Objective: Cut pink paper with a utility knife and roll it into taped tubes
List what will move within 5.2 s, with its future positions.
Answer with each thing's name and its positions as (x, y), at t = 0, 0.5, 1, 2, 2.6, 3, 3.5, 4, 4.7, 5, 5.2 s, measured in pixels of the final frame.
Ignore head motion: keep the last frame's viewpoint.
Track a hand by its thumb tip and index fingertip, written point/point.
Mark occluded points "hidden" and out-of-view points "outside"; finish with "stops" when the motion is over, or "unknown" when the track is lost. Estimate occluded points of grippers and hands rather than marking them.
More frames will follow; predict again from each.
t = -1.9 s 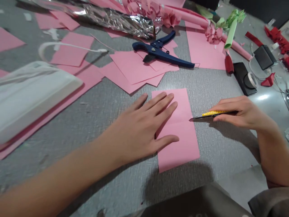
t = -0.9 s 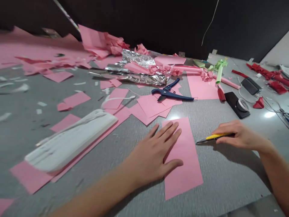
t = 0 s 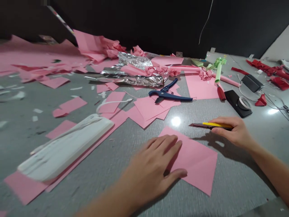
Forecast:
yellow utility knife: (212, 125) (207, 139) (203, 143) (199, 145) (199, 145) (198, 145) (199, 145) (200, 145) (202, 142) (203, 142) (204, 141)
left hand: (184, 169)/(182, 144) (184, 170)/(184, 136) stops
right hand: (210, 130)/(206, 126) (206, 144)/(203, 142) (204, 148)/(200, 146) (201, 150)/(195, 147) (202, 150)/(194, 146) (202, 151)/(193, 146) (203, 149)/(195, 146) (203, 148)/(196, 145) (205, 146)/(198, 144) (207, 146)/(200, 143) (207, 145)/(202, 143)

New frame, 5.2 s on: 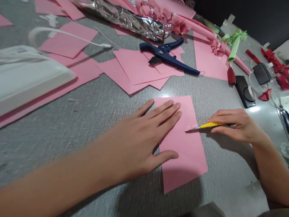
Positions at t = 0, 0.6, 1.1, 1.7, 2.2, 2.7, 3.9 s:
yellow utility knife: (208, 125) (211, 125) (215, 124) (219, 123) (223, 122) (217, 110) (185, 121)
right hand: (211, 130)/(204, 127) (214, 129)/(207, 127) (218, 130)/(211, 126) (221, 128)/(213, 125) (223, 128)/(216, 125) (217, 115)/(212, 109) (178, 125)/(181, 114)

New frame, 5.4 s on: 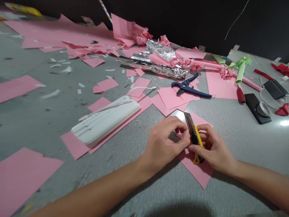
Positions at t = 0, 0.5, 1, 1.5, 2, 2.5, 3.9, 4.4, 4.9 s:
left hand: (185, 130)/(186, 136) (183, 125)/(180, 129) (184, 123)/(187, 127) (182, 123)/(186, 128) (181, 123)/(186, 127) (182, 122)/(186, 127) (182, 122)/(186, 129) (181, 124)/(186, 128) (180, 126)/(185, 133)

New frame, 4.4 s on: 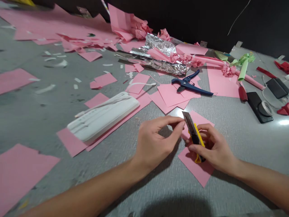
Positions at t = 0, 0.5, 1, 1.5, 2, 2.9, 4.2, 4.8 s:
yellow utility knife: (195, 137) (196, 139) (195, 139) (197, 138) (198, 144) (196, 140) (199, 141) (198, 139)
left hand: (181, 122)/(186, 126) (181, 124)/(185, 131) (180, 128)/(183, 133) (183, 124)/(187, 129) (183, 128)/(187, 135) (183, 131)/(183, 134) (185, 121)/(188, 125) (185, 125)/(191, 128)
right hand: (188, 150)/(194, 134) (187, 153)/(191, 137) (189, 151)/(191, 137) (189, 150)/(194, 135) (184, 167)/(189, 139) (193, 150)/(193, 139) (196, 144)/(194, 137) (194, 144)/(193, 136)

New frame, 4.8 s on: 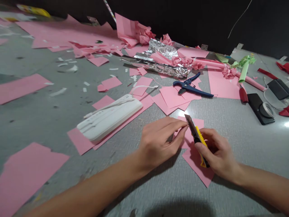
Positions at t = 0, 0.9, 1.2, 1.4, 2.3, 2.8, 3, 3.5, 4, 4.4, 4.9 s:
left hand: (185, 126)/(191, 129) (182, 129)/(187, 134) (186, 124)/(189, 128) (188, 124)/(190, 129) (192, 126)/(186, 131) (191, 128)/(183, 135) (192, 129)/(183, 135) (189, 135)/(180, 134) (189, 135)/(178, 134) (190, 136)/(178, 133) (188, 134)/(177, 133)
right hand: (194, 145)/(194, 137) (193, 145)/(192, 137) (193, 146)/(194, 135) (192, 147)/(194, 135) (193, 148)/(193, 138) (193, 148)/(192, 138) (193, 148)/(193, 139) (194, 155)/(192, 142) (196, 149)/(192, 140) (194, 148)/(188, 143) (193, 147)/(187, 144)

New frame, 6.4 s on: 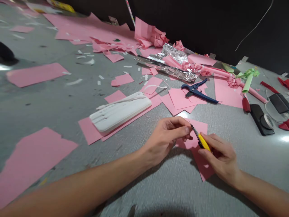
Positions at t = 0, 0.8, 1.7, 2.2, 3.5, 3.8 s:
left hand: (196, 130)/(190, 133) (193, 126)/(185, 135) (189, 130)/(190, 136) (188, 130)/(189, 136) (188, 131)/(188, 138) (184, 127)/(186, 134)
right hand: (200, 149)/(197, 133) (203, 144)/(197, 134) (195, 153)/(191, 137) (198, 149)/(192, 140) (196, 151)/(189, 141) (197, 150)/(192, 139)

